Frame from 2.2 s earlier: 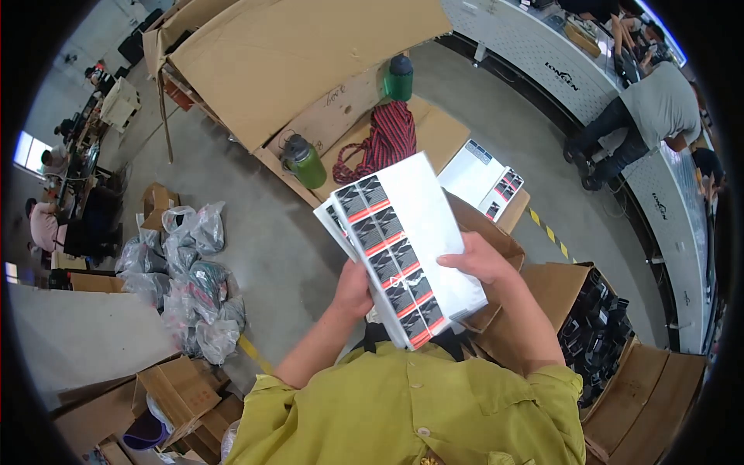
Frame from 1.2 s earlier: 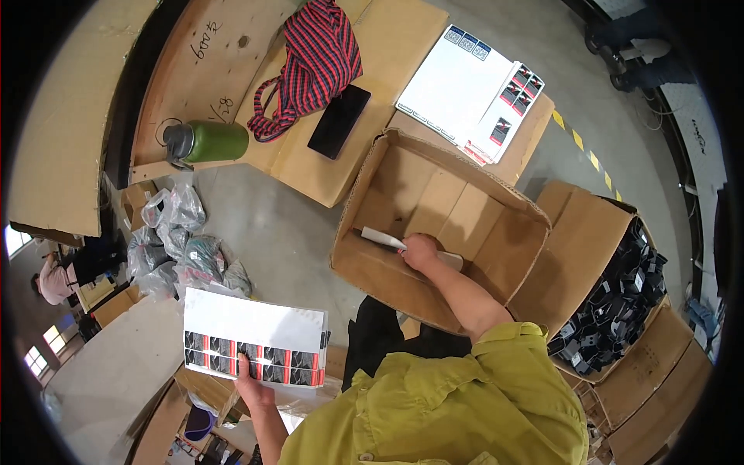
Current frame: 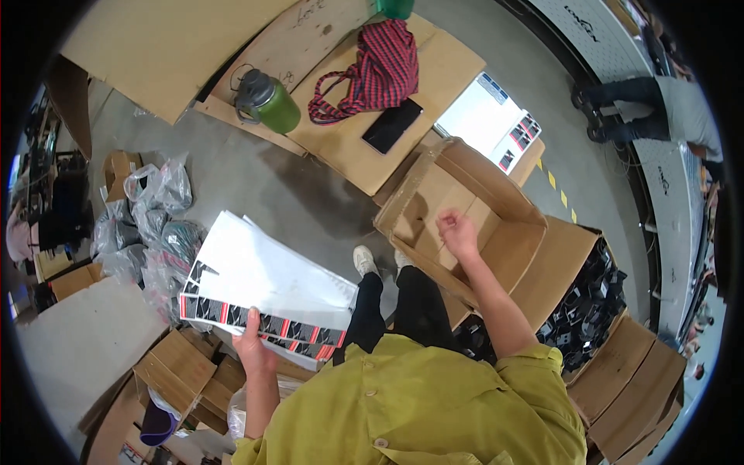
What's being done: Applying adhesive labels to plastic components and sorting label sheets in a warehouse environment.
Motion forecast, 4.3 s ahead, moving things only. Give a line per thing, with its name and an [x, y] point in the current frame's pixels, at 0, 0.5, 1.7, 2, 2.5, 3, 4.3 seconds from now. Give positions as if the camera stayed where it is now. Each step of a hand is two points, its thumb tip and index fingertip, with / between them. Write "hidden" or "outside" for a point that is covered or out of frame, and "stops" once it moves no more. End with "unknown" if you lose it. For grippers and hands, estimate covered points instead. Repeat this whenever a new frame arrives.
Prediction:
stack of wide label sheets: [270, 277] [273, 311] [276, 319] [274, 319] [257, 325] [274, 419] [497, 392]
single narrow label strip: [265, 316] [269, 343] [276, 353] [283, 349] [274, 345] [295, 428] [497, 389]
small open cardboard box: [460, 221] [452, 225] [461, 218] [473, 202] [472, 116] stops
left hand: [255, 312]/[245, 300] [258, 340]/[253, 340] [263, 348]/[256, 351] [271, 344]/[265, 345] [265, 341]/[265, 342] [290, 418]/[290, 422] [500, 385]/[514, 376]
right hand: [436, 224]/[436, 219] [408, 209]/[408, 204] [442, 199]/[446, 192] [451, 193]/[459, 194] [443, 90]/[443, 90] [158, 241]/[160, 241] [318, 392]/[318, 390]

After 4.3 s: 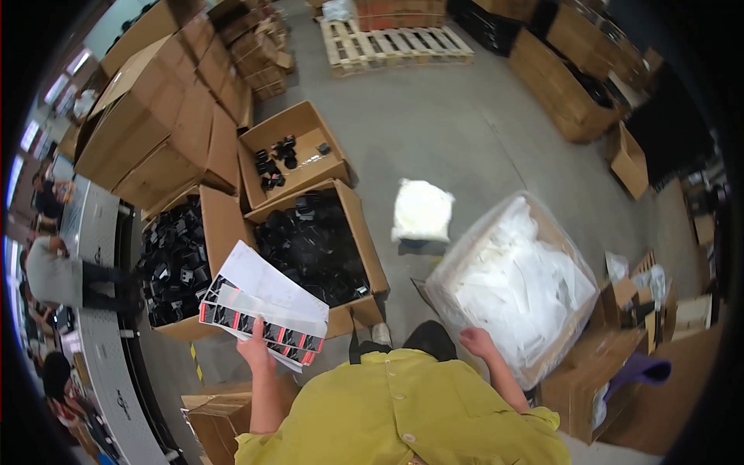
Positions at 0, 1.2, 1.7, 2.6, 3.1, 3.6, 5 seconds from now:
stack of wide label sheets: [270, 299] [245, 241] [311, 252] [333, 261] [352, 216] [347, 218] [359, 214]
single narrow label strip: [264, 322] [261, 255] [327, 253] [350, 265] [370, 223] [364, 225] [382, 222]
left hand: [260, 321]/[249, 313] [257, 246]/[251, 261] [318, 253]/[319, 271] [347, 261]/[344, 272] [367, 229]/[355, 233] [361, 221]/[354, 227] [378, 224]/[370, 225]
right hand: [462, 338]/[464, 333] [362, 166]/[363, 168] [395, 159]/[395, 160] [384, 217]/[383, 219] [360, 203]/[351, 208] [372, 211]/[354, 210] [385, 207]/[377, 207]

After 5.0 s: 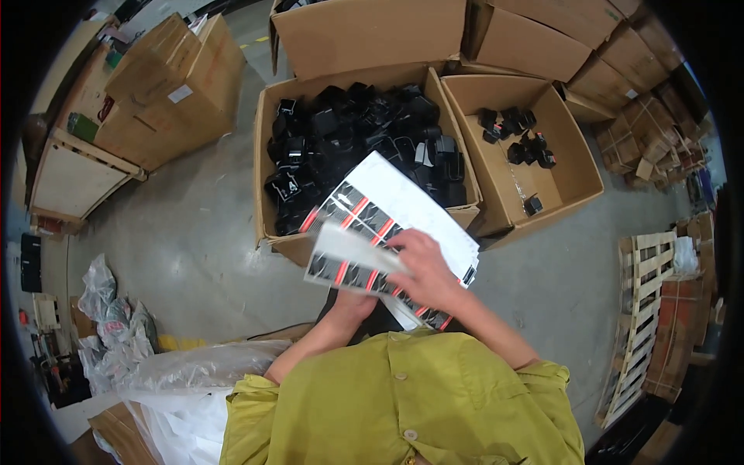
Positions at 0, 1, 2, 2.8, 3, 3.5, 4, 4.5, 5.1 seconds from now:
stack of wide label sheets: [401, 227] [397, 228] [393, 255] [376, 244] [394, 221] [468, 199] [439, 242] [444, 248] hidden
bunch of narrow label strips: [401, 308] [351, 261] [392, 212] [404, 201] [367, 269] [391, 265] [399, 292] stops
left hand: [371, 259]/[379, 245] [374, 274]/[371, 246] [358, 241]/[359, 233] [376, 262]/[372, 235] [377, 268]/[379, 251] [388, 306]/[392, 307] [417, 261]/[426, 241] [383, 236]/[417, 224] [351, 244]/[323, 213]
right hand: [395, 279]/[400, 262] [431, 222]/[428, 211] [452, 303]/[453, 293] [452, 278]/[442, 259] [463, 242]/[462, 235] [506, 199]/[483, 178] [464, 213]/[436, 215] unknown

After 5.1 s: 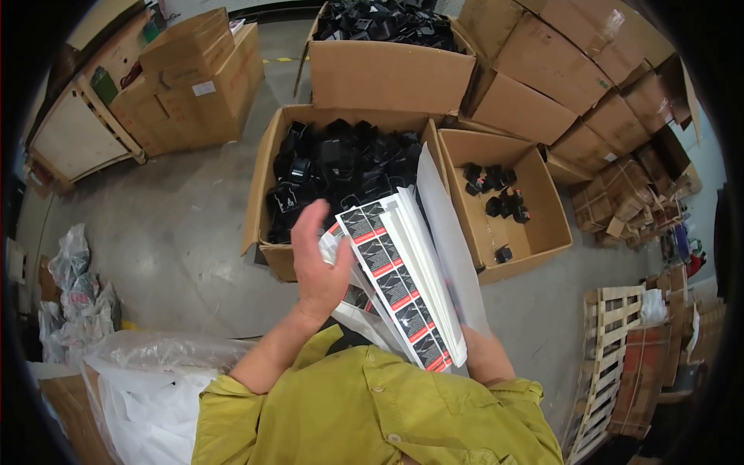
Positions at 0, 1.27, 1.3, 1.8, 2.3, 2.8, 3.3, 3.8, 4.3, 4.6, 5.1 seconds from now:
stack of wide label sheets: hidden [367, 281] [367, 279] [395, 236] [395, 226] [439, 146] [433, 187] [335, 178] [444, 175] [450, 206] [447, 211]
left hand: [355, 247]/[338, 215] [343, 288]/[347, 226] [341, 289]/[346, 249] [323, 249]/[324, 237] [339, 243]/[336, 223] [354, 191]/[397, 172] [387, 183]/[390, 183] [355, 139]/[366, 175] [393, 153]/[409, 163] [459, 208]/[459, 198] [474, 233]/[434, 170]

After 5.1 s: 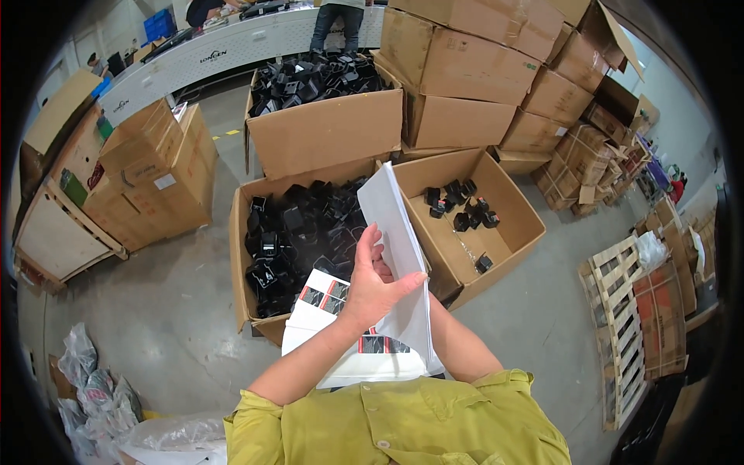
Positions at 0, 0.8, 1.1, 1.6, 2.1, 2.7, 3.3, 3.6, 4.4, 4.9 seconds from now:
stack of wide label sheets: [401, 256] [407, 263] [392, 262] [389, 264] [421, 269] [412, 272] [374, 265] [367, 263] [370, 245] [374, 252]
left hand: [422, 275]/[376, 226] [393, 267]/[388, 234] [406, 272]/[392, 245] [379, 260]/[376, 244] [390, 259]/[395, 258] [353, 262]/[363, 267] [366, 268]/[359, 253] [357, 267]/[363, 250] [356, 262]/[340, 239] [352, 266]/[335, 242]
right hand: [386, 251]/[380, 253] [403, 259]/[392, 259] [409, 245]/[393, 244] [408, 249]/[391, 246] [406, 265]/[393, 268] [422, 273]/[409, 277] [420, 246]/[405, 247] [455, 231]/[469, 195] [416, 254]/[409, 248] [413, 261]/[402, 245]

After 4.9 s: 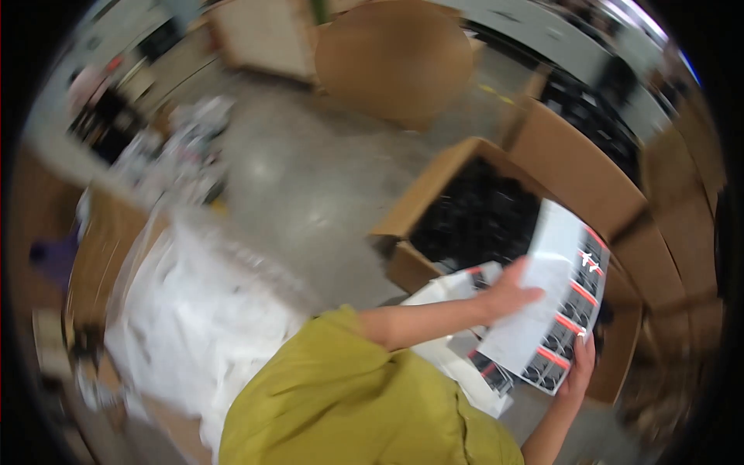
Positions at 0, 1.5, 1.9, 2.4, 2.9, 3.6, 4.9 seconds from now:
stack of wide label sheets: [549, 296] [435, 225] [454, 227] stops
bunch of narrow label strips: [459, 337] [459, 337] [458, 339] [448, 345] [446, 344] [443, 338] [438, 352]
left hand: [541, 294]/[542, 264] [425, 220]/[426, 209] [476, 268]/[484, 255] [446, 372]/[466, 375] [431, 373]/[450, 380] [471, 299]/[472, 299] [441, 243]/[434, 226]
right hand: [574, 334]/[574, 315] [546, 380]/[542, 378] [523, 333]/[530, 323] [504, 340]/[506, 333] [508, 336]/[505, 329] [496, 411]/[509, 393] [478, 368]/[507, 334]

